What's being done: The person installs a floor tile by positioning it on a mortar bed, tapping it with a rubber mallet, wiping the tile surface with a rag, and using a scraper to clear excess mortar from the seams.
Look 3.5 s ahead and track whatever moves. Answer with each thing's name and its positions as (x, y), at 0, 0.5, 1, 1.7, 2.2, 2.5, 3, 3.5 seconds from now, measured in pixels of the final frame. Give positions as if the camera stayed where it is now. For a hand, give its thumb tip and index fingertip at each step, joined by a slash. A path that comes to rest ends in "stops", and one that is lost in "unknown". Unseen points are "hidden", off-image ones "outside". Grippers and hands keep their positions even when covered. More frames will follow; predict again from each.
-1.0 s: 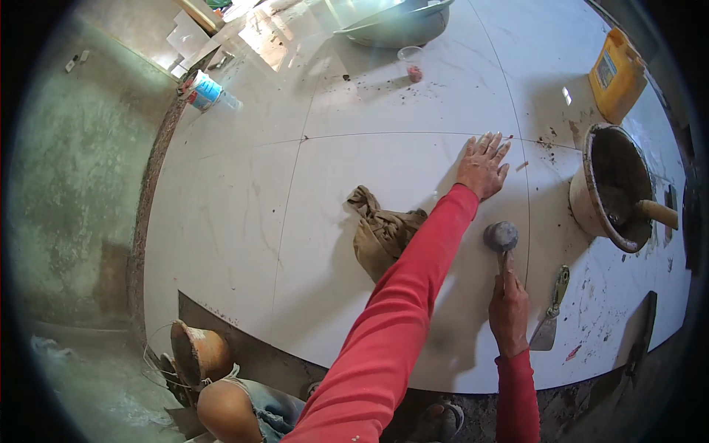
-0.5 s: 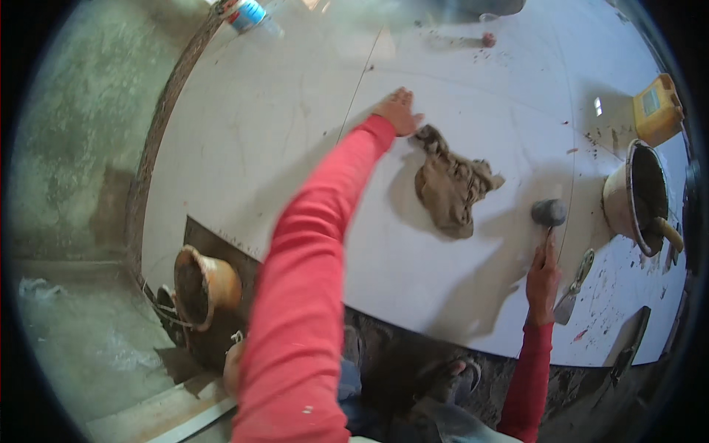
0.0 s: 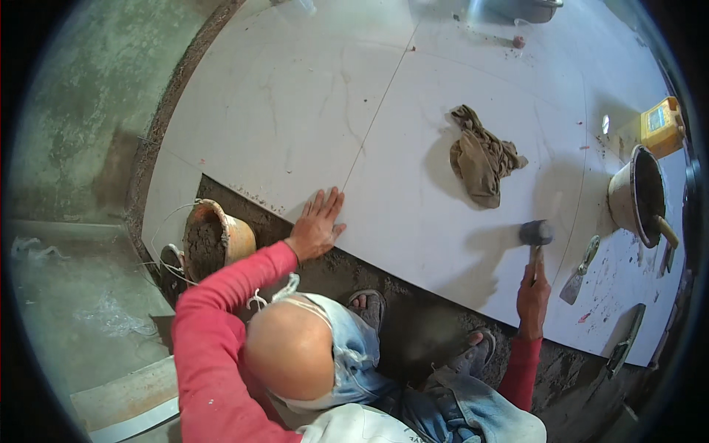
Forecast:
rubber mallet with wooden handle: (536, 245) (428, 182) (417, 132) (454, 205) stops
left hand: (342, 227)/(337, 192) (390, 140)/(374, 113) (406, 78)/(393, 60) (362, 158)/(360, 131) (337, 232)/(327, 202) (338, 176)/(334, 149) (325, 90)/(317, 73) (306, 112)/(303, 96)
right hand: (528, 268)/(537, 251) (441, 217)/(442, 190) (431, 170)/(433, 142) (489, 224)/(491, 224) (513, 173)/(514, 177) (495, 144)/(502, 150) (559, 182)/(563, 196) (558, 274)/(582, 276)

